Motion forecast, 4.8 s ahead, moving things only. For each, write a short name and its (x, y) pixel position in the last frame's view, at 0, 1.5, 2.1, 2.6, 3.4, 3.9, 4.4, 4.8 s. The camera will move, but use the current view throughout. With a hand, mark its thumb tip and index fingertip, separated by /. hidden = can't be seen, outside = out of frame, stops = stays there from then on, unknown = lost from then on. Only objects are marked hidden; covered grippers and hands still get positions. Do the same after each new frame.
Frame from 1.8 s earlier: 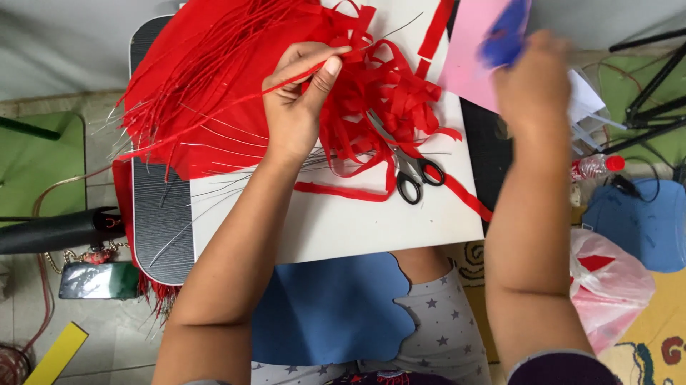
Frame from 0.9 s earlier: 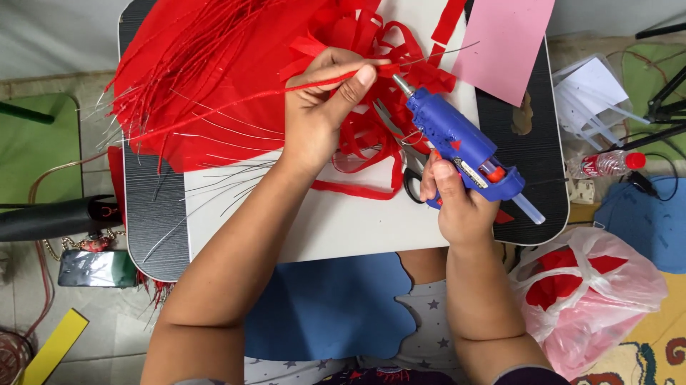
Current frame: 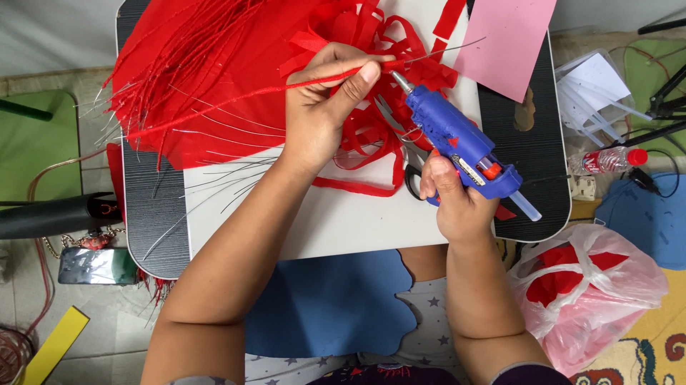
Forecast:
blue hot glue gun: (457, 141) (452, 144) (456, 145) (458, 143) (467, 141) (474, 148) (545, 28) (497, 46)
wire wrapped in red fabric: (289, 86) (286, 83) (289, 83) (289, 83) (287, 80) (287, 82) (268, 58) (255, 54)
left hand: (375, 73)/(387, 60) (374, 75)/(386, 69) (376, 76)/(389, 72) (376, 75)/(389, 70) (372, 69)/(385, 67) (382, 85)/(391, 82) (375, 67)/(380, 76) (371, 55)/(380, 59)
right hand: (437, 162)/(455, 124) (443, 166)/(447, 150) (438, 166)/(446, 158) (438, 163)/(445, 153) (447, 160)/(456, 154) (451, 162)/(458, 145) (534, 71)/(561, 41) (536, 56)/outside

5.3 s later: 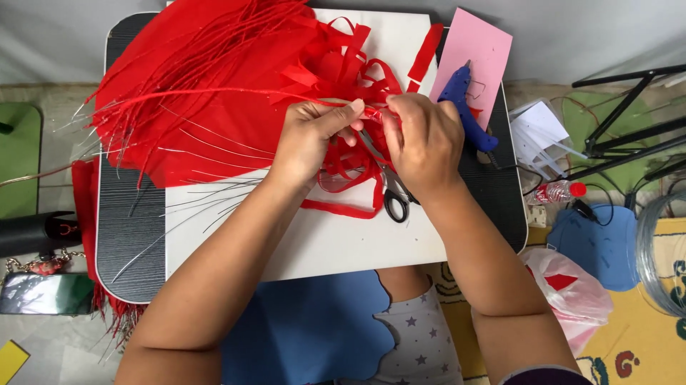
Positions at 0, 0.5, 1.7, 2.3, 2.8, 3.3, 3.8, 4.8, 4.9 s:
wire wrapped in red fabric: (257, 92) (268, 96) (283, 118) (253, 114) (241, 100) (306, 86) (248, 64) (268, 70) (274, 74)
left hand: (363, 103)/(367, 120) (367, 108)/(372, 122) (374, 115)/(380, 122) (370, 116)/(372, 114) (372, 121)/(368, 104) (355, 102)/(362, 95) (364, 109)/(367, 116) (358, 109)/(362, 114) (358, 111)/(363, 113)
right hand: (384, 109)/(388, 94) (382, 117)/(402, 106) (391, 114)/(375, 119) (385, 115)/(379, 110) (392, 144)/(377, 126) (410, 110)/(425, 87) (369, 120)/(373, 117) (366, 118)/(375, 119) (372, 121)/(375, 119)

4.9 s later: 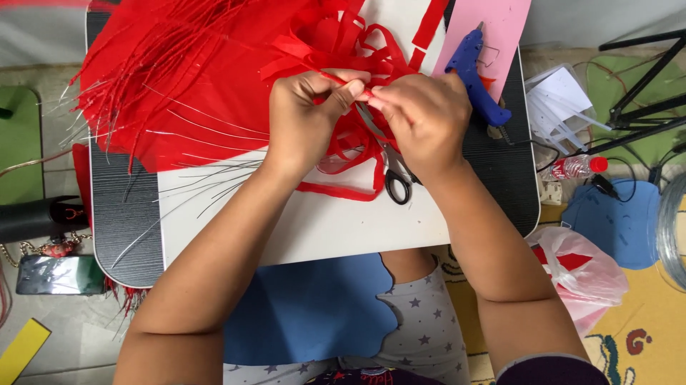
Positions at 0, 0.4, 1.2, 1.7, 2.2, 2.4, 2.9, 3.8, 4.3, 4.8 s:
wire wrapped in red fabric: (263, 45) (288, 98) (301, 73) (294, 37) (301, 50) (302, 57) (285, 44) (260, 67) (252, 84) (284, 43)
left hand: (358, 85)/(364, 87) (374, 100)/(381, 89) (355, 84)/(364, 84) (367, 96)/(374, 92) (370, 89)/(372, 86) (381, 99)/(390, 101) (338, 65)/(355, 76) (207, 8)/(209, 14) (208, 22)/(190, 32) (340, 91)/(359, 89)
right hand: (374, 96)/(377, 93) (389, 97)/(378, 104) (379, 91)/(391, 92) (391, 109)/(384, 118) (384, 99)/(382, 104) (395, 105)/(388, 118) (375, 101)/(382, 102) (352, 149)/(368, 159) (328, 189)/(347, 202) (371, 113)/(392, 133)

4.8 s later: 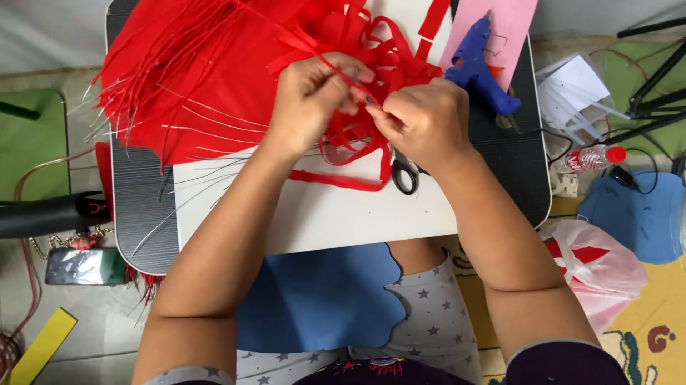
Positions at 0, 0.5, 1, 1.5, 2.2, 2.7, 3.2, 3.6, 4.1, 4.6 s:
wire wrapped in red fabric: (289, 34) (302, 141) (304, 145) (307, 154) (330, 146) (338, 152) (349, 147) (349, 148) (343, 91) (333, 80)
left hand: (345, 81)/(364, 78) (370, 109)/(367, 130) (374, 99)/(379, 126) (375, 94)/(394, 121) (380, 99)/(391, 107) (387, 95)/(398, 114) (385, 94)/(399, 114) (391, 94)/(403, 120) (372, 84)/(376, 66) (364, 69)/(366, 67)
right hand: (377, 103)/(397, 122) (385, 95)/(396, 71) (404, 77)/(418, 78) (385, 90)/(385, 91) (398, 86)/(398, 82) (413, 76)/(414, 74) (396, 79)/(400, 79) (426, 73)/(421, 73) (425, 67)/(386, 60) (382, 101)/(368, 60)

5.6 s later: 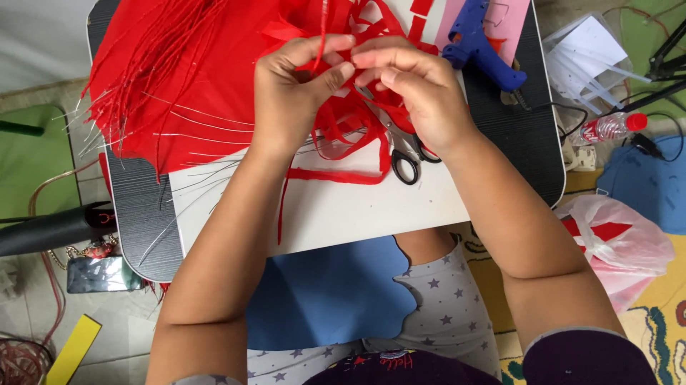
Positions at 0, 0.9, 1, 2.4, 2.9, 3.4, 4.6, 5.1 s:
blue hot glue gun: (473, 41) (473, 41) (473, 41) (473, 41) (463, 35) outside (418, 42) (432, 36)
wire wrapped in red fabric: (314, 73) (329, 75) (336, 74) (334, 110) (313, 110) (325, 101) (335, 95) (301, 119)
left hand: (351, 69)/(349, 40) (356, 73)/(361, 63) (359, 78)/(367, 68) (350, 74)/(371, 73) (314, 48)/(341, 35) (333, 50)/(345, 40) (319, 52)/(327, 45) (301, 44)/(314, 49)
right hand: (387, 75)/(356, 63) (409, 52)/(407, 52) (402, 53)/(404, 75) (396, 45)/(393, 57) (486, 40)/(487, 31) (488, 26)/outside (411, 70)/(416, 59) (423, 62)/(420, 64)

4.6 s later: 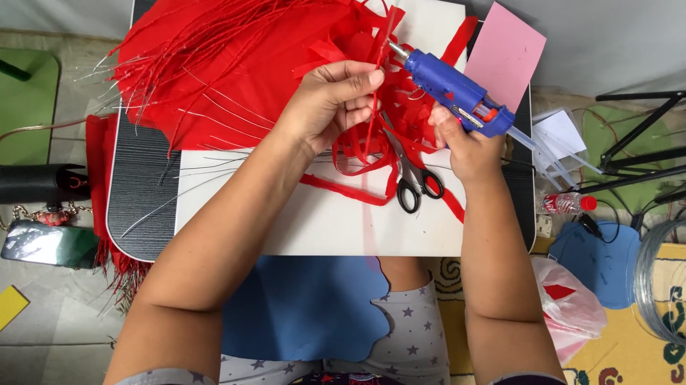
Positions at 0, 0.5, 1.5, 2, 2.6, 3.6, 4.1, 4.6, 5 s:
blue hot glue gun: (454, 91) (472, 89) (476, 87) (477, 89) (476, 91) (476, 87) (481, 83) (487, 103) (487, 103)
wire wrapped in red fabric: (373, 115) (344, 128) (353, 132) (353, 132) (350, 132) (352, 133) (322, 97) (305, 90) (303, 95)
left hand: (373, 76)/(377, 73) (366, 65)/(372, 72) (375, 74)/(385, 82) (377, 73)/(387, 84) (374, 72)/(385, 81) (374, 74)/(386, 82) (334, 30)/(346, 37) (304, 36)/(309, 49) (310, 42)/(312, 52)
right hand: (439, 112)/(445, 104) (456, 108)/(452, 108) (458, 105)/(459, 106) (457, 109)/(461, 101) (457, 111)/(458, 107) (456, 107)/(461, 81) (469, 105)/(494, 90) (418, 163)/(411, 159) (316, 181)/(318, 181)

